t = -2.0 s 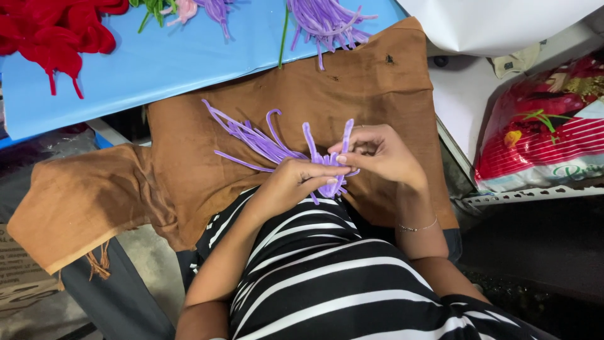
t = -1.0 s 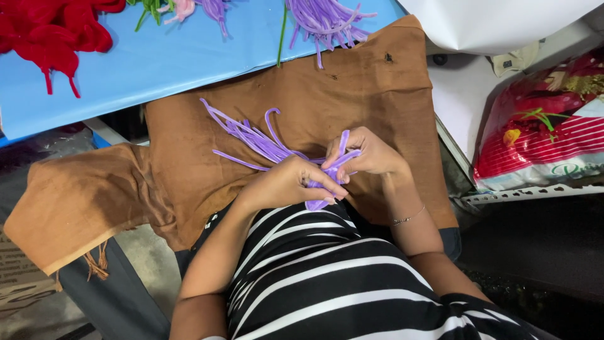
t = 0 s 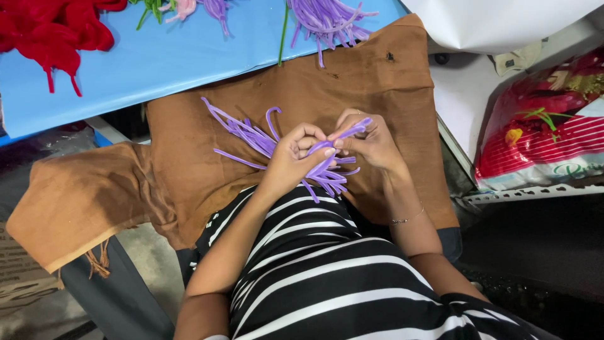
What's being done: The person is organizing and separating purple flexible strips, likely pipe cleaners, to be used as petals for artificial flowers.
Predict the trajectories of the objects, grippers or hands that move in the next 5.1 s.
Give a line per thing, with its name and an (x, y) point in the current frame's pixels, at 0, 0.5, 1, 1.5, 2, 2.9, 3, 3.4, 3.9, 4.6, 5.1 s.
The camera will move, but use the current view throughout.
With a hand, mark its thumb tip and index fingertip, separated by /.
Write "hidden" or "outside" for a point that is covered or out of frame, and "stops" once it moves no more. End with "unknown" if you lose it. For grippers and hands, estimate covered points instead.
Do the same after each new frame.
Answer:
purple pipe cleaner petal: (326, 151) (324, 151) (296, 136) (315, 163) (309, 162) (310, 167) (312, 177) (304, 147) (307, 141) (310, 166) (313, 146)
left hand: (330, 151)/(325, 141) (327, 154)/(327, 149) (301, 130)/(306, 123) (322, 163)/(329, 161) (323, 163)/(324, 159) (317, 165)/(322, 164) (321, 175)/(322, 179) (307, 140)/(312, 133) (315, 139)/(318, 132) (314, 164)/(309, 146) (304, 147)/(313, 136)
right hand: (337, 143)/(335, 138) (342, 134)/(342, 127) (317, 144)/(310, 137) (331, 146)/(329, 151) (324, 157)/(325, 154) (327, 149)/(329, 153) (327, 167)/(330, 167) (313, 140)/(310, 142) (325, 137)/(328, 137) (324, 159)/(322, 154) (332, 157)/(328, 156)

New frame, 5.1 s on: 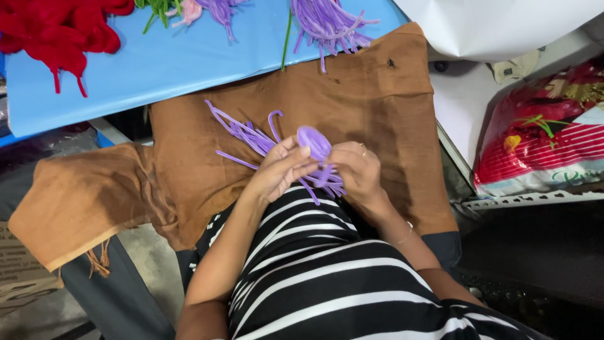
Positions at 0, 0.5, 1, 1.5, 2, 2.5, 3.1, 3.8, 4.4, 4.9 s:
purple pipe cleaner petal: (315, 148) (320, 143) (314, 141) (312, 146) (312, 155) (314, 158) (324, 162) (315, 156) (313, 149) (313, 148)
left hand: (306, 149)/(315, 139) (313, 157)/(310, 134) (310, 151)/(305, 139) (313, 156)/(313, 116) (308, 162)/(313, 131) (317, 157)/(322, 146) (326, 174)/(334, 174) (322, 165)/(328, 163) (305, 149)/(312, 127) (311, 149)/(315, 130)
right hand: (334, 159)/(330, 159) (317, 162)/(319, 156) (312, 162)/(318, 159) (315, 163)/(317, 162) (324, 153)/(324, 138) (319, 152)/(319, 142) (335, 140)/(322, 143) (323, 148)/(323, 141) (318, 150)/(321, 146) (315, 148)/(316, 140)

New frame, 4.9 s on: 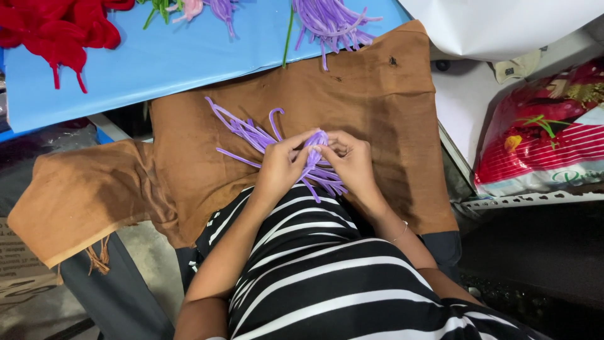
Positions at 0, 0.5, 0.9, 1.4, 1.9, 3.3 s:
purple pipe cleaner petal: (315, 146) (318, 145) (292, 122) (286, 117) (298, 127) (293, 122)
left hand: (313, 147)/(317, 129) (317, 156)/(314, 129) (298, 133)/(294, 118) (294, 129)/(293, 122) (303, 135)/(299, 124) (295, 139)/(310, 142)
right hand: (317, 146)/(318, 139) (324, 141)/(322, 130) (326, 140)/(337, 112) (304, 158)/(302, 147) (301, 155)/(303, 145) (303, 159)/(305, 167)

